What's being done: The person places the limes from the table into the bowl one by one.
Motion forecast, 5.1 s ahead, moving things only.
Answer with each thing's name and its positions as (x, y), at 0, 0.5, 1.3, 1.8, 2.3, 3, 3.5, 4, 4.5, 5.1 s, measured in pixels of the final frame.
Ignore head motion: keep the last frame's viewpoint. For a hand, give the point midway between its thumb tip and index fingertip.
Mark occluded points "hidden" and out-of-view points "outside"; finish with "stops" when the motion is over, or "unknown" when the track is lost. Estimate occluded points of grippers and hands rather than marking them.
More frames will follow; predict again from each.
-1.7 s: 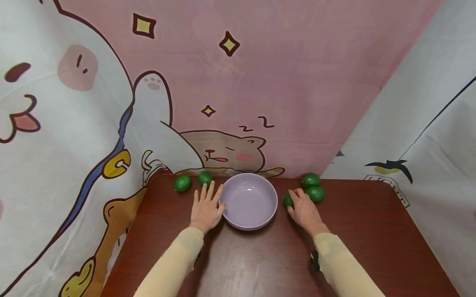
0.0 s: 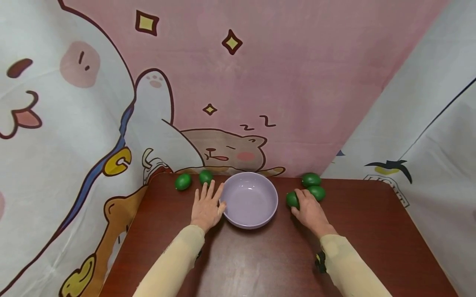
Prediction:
green lime: (293, 200) (289, 196) (285, 192) (281, 192) (278, 192) (272, 192) (267, 195) (263, 198) (260, 202) (257, 206)
right hand: (300, 199) (295, 195) (291, 190) (287, 191) (284, 190) (277, 190) (272, 194) (269, 199) (265, 203) (262, 207)

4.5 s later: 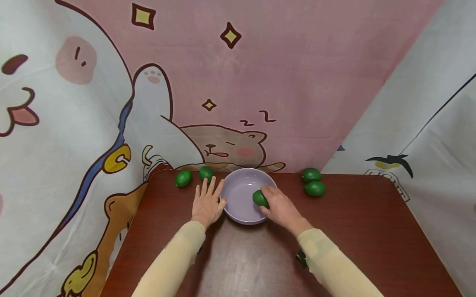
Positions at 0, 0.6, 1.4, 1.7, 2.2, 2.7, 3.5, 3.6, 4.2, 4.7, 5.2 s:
green lime: (260, 198) (257, 202) (255, 206) (254, 207) (254, 208) (253, 209) stops
right hand: (266, 199) (262, 203) (259, 206) stops

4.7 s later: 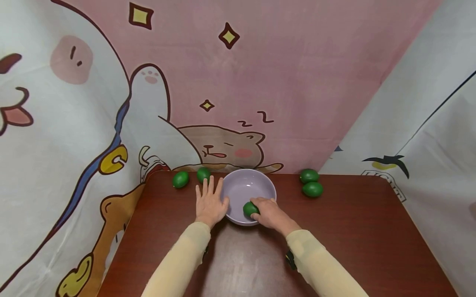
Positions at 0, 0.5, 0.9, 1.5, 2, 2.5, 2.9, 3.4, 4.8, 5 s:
right hand: (256, 208) (255, 209) (262, 203) (272, 199) (280, 196) (291, 193) (299, 192) (307, 190) (317, 191) (318, 192)

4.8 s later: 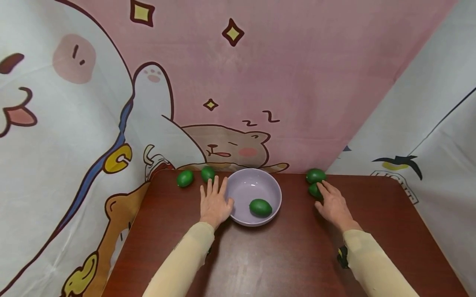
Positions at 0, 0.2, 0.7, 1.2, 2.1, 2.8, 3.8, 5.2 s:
green lime: (317, 190) (317, 190) (318, 194) (321, 196) (320, 199) (318, 200) (307, 196) (292, 193)
right hand: (324, 192) (324, 193) (327, 194) (329, 197) (327, 199) (325, 199) (313, 194) (298, 191)

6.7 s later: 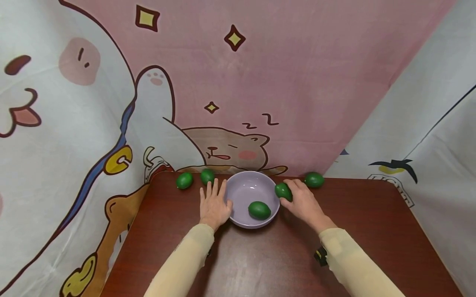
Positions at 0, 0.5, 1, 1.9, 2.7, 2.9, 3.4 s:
green lime: (283, 191) (280, 191) (272, 192) (266, 195) (262, 194) stops
right hand: (288, 190) (284, 189) (277, 191) (271, 194) (266, 194) stops

